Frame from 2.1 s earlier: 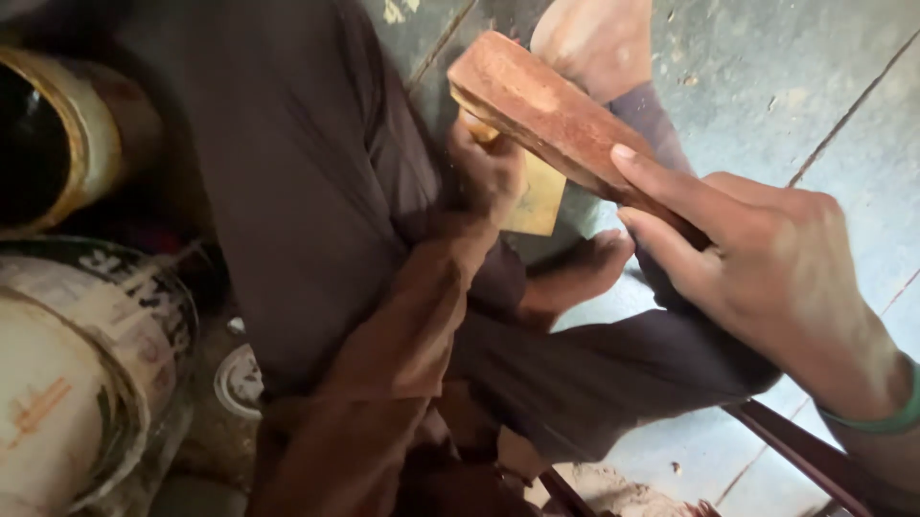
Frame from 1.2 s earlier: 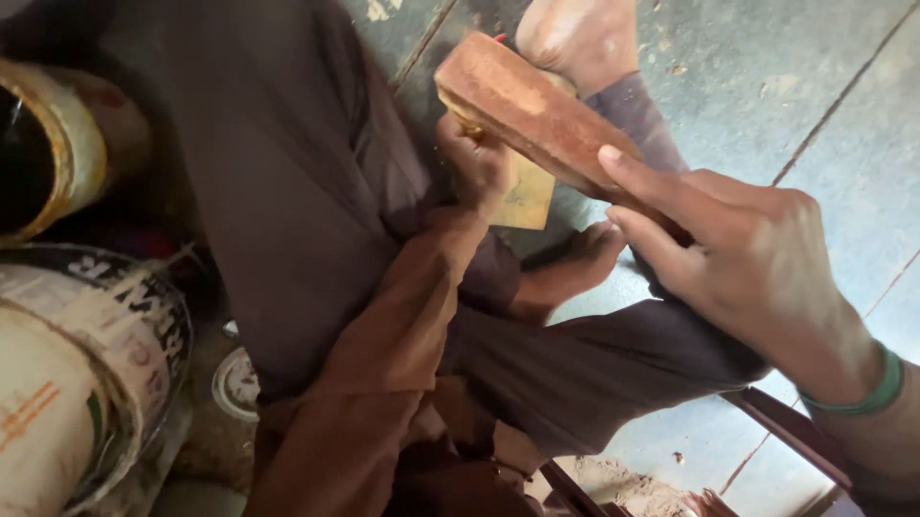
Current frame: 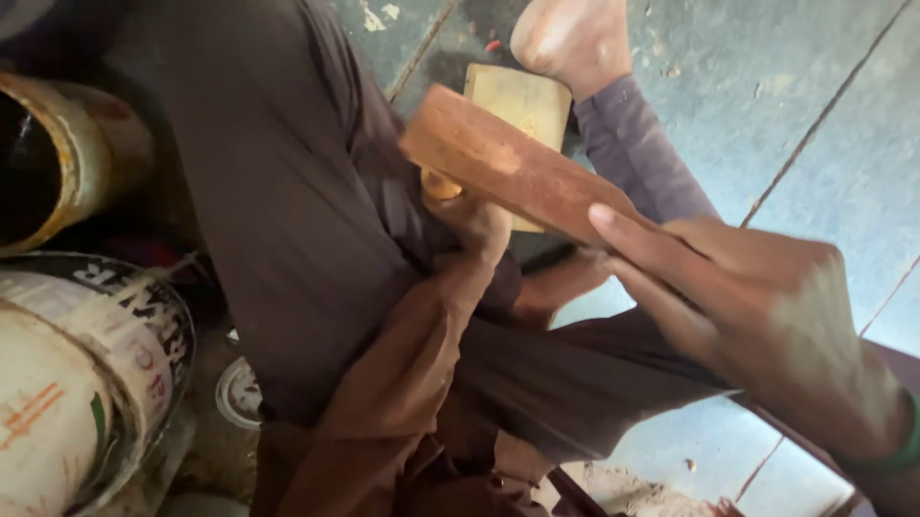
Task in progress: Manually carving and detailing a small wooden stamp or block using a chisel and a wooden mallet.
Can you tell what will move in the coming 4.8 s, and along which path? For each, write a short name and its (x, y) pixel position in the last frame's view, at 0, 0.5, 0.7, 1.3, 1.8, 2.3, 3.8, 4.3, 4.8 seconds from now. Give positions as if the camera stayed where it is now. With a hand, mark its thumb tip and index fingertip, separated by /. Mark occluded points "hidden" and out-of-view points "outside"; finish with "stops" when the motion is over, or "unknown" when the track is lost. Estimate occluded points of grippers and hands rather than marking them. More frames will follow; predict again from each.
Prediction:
wooden mallet: (539, 187) (537, 240) (525, 286) (523, 275) (539, 281) outside (716, 178) (722, 173) (763, 192)
chisel with turned wooden handle: (443, 185) (469, 181) (445, 213) (453, 209) (458, 209) (478, 178) (579, 105) (563, 103) (574, 107)
left hand: (486, 160)/(450, 141) (490, 195)/(452, 167) (499, 201)/(459, 169) (521, 219)/(471, 179) (497, 208)/(474, 173) (526, 146)/(521, 167) (612, 110)/(595, 128) (597, 102)/(580, 121) (607, 114)/(589, 128)
right hand: (618, 279)/(599, 220) (673, 274)/(587, 258) (645, 369)/(552, 319) (665, 314)/(554, 287) (680, 319)/(582, 309) (870, 303)/(899, 264) (628, 280)/(643, 254) (633, 278)/(648, 255) (737, 278)/(750, 262)

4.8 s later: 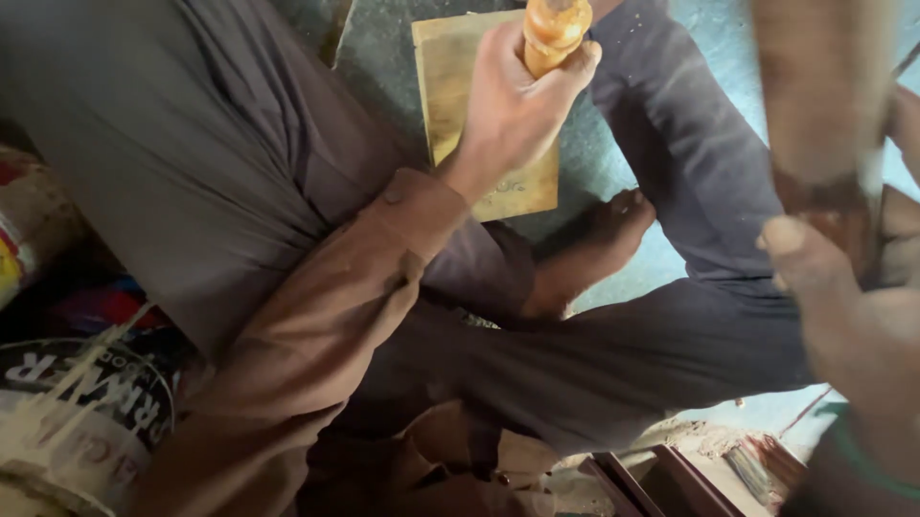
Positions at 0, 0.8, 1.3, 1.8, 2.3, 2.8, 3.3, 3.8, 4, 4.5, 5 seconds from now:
wooden mallet: (825, 122) (837, 124) (740, 113) (775, 125) (713, 161) (822, 142) (833, 157) (860, 146) (743, 143) (697, 147) (808, 135)
chisel with turned wooden handle: (548, 47) (580, 88) (577, 74) (559, 68) (578, 110) (587, 78) (549, 57) (574, 86) (565, 81) (550, 74) (557, 61)
left hand: (593, 52)/(571, 74) (620, 96)/(601, 104) (614, 86)/(593, 96) (607, 78)/(586, 96) (620, 118)/(608, 112) (627, 91)/(607, 88) (607, 72)/(584, 92) (614, 86)/(600, 93) (608, 87)/(597, 90) (600, 73)/(587, 80) (601, 67)/(580, 89)
right hand: (780, 240)/(800, 216) (834, 256)/(821, 262) (881, 211)/(857, 220) (811, 266)/(868, 204) (771, 287)/(808, 231) (810, 291)/(812, 266) (834, 281)/(880, 229) (825, 295)/(831, 273) (789, 262)/(824, 206) (771, 254)/(802, 175) (783, 240)/(823, 152)

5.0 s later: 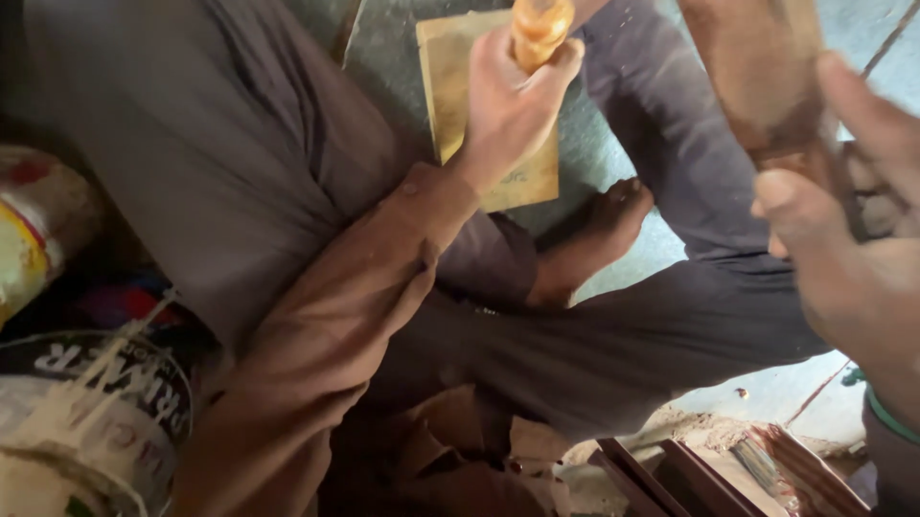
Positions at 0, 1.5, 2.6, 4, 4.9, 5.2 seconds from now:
wooden mallet: (769, 86) (711, 108) (803, 145) (786, 205) (762, 198) (767, 193)
chisel with turned wooden handle: (535, 43) (593, 57) (629, 82) (564, 53) (568, 45) (509, 46)
left hand: (576, 45)/(558, 68) (613, 74)/(597, 66) (633, 117)/(613, 104) (620, 78)/(595, 90) (620, 49)/(590, 75) (563, 24)/(549, 49)
right hand: (756, 187)/(785, 101) (787, 198)/(780, 174) (779, 231)/(802, 167) (758, 279)/(780, 245) (739, 270)/(759, 236) (740, 269)/(761, 232)

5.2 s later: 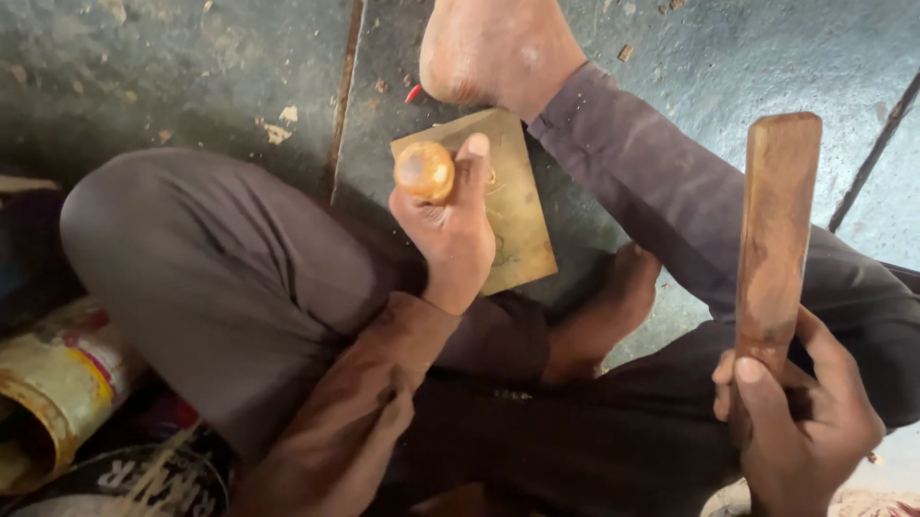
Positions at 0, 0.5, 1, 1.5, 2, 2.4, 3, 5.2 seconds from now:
wooden mallet: (772, 258) (671, 251) (607, 222) (514, 233) (529, 239) (528, 238) (549, 219) hidden
chisel with turned wooden handle: (430, 175) (401, 202) (411, 202) (416, 205) (403, 199) (417, 198) (411, 184) (484, 170)
left hand: (477, 144)/(472, 166) (444, 163)/(440, 190) (453, 165)/(451, 196) (459, 187)/(445, 185) (438, 175)/(430, 164) (450, 188)/(428, 179) (449, 173)/(398, 166) (525, 151)/(511, 157)
right hand: (746, 355)/(778, 303) (672, 370)/(702, 301) (658, 361)/(708, 284) (625, 331)/(588, 234) (643, 357)/(633, 245) (640, 363)/(637, 253) (676, 335)/(648, 242) unknown

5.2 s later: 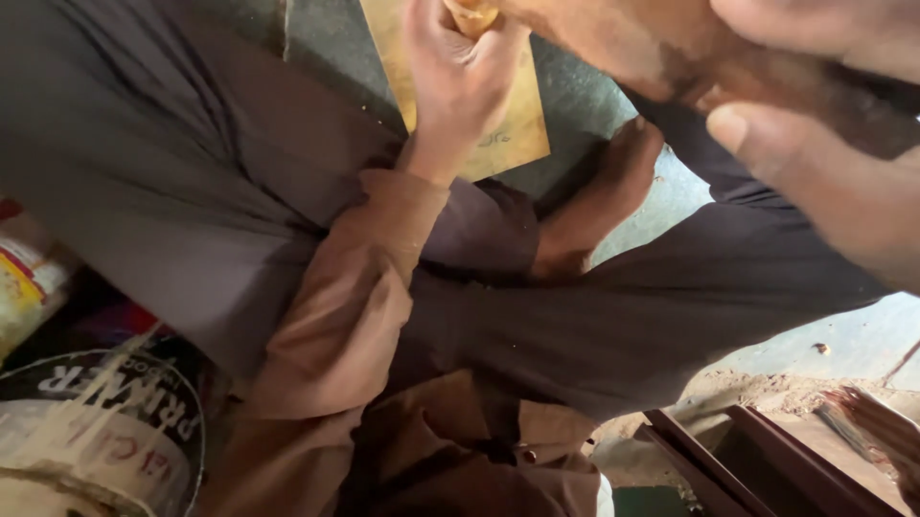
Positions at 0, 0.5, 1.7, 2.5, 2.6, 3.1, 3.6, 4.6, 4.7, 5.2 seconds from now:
wooden mallet: hidden (654, 33) (676, 63) (610, 54) (643, 55) (658, 50) (663, 36) (554, 27) (550, 27) (505, 33)
chisel with turned wooden handle: (471, 19) (468, 13) (441, 32) (441, 14) (432, 17) (445, 7) (440, 10) (399, 15) (384, 37) (382, 55)
left hand: outside/(504, 1) outside/(503, 15) (484, 16)/(469, 32) (478, 3)/outside outside/(464, 3) outside/(470, 21) outside/(471, 3) (432, 9)/(437, 0) (421, 13)/(427, 8) (420, 31)/(420, 25)

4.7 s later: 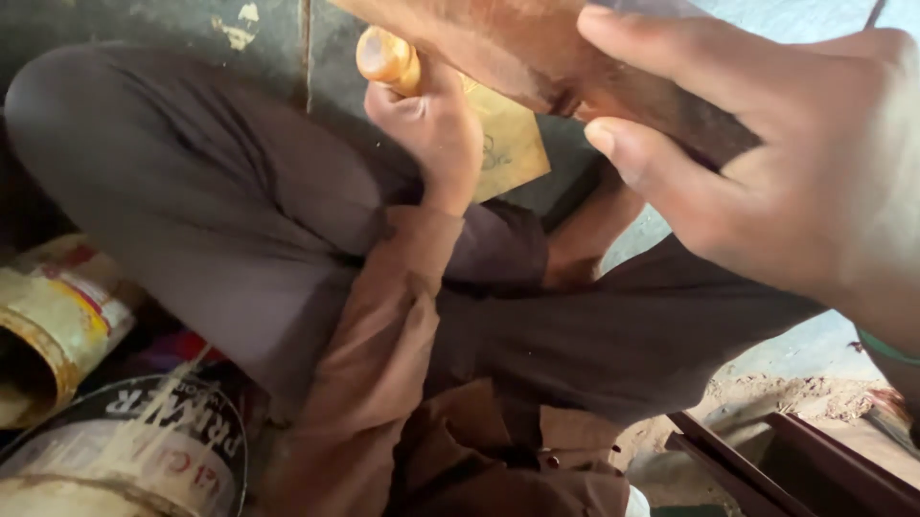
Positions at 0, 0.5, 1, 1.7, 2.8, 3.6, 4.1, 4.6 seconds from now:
wooden mallet: (532, 57) (497, 63) (712, 50) (722, 134) (678, 118) (655, 129) stops
chisel with turned wooden handle: (398, 69) (397, 85) (402, 31) outside (382, 87) (386, 102) (402, 89) (451, 167)
left hand: (431, 45)/(436, 41) (431, 61)/(431, 55) outside/(450, 21) outside/(514, 18) (406, 33)/(405, 79) (402, 45)/(414, 89) (437, 62)/(427, 66) (478, 158)/(457, 124)
right hand: (611, 129)/(609, 21) (617, 164)/(603, 70) (743, 145)/(781, 26) (679, 275)/(683, 206) (650, 256)/(673, 212) (643, 261)/(666, 202) stops

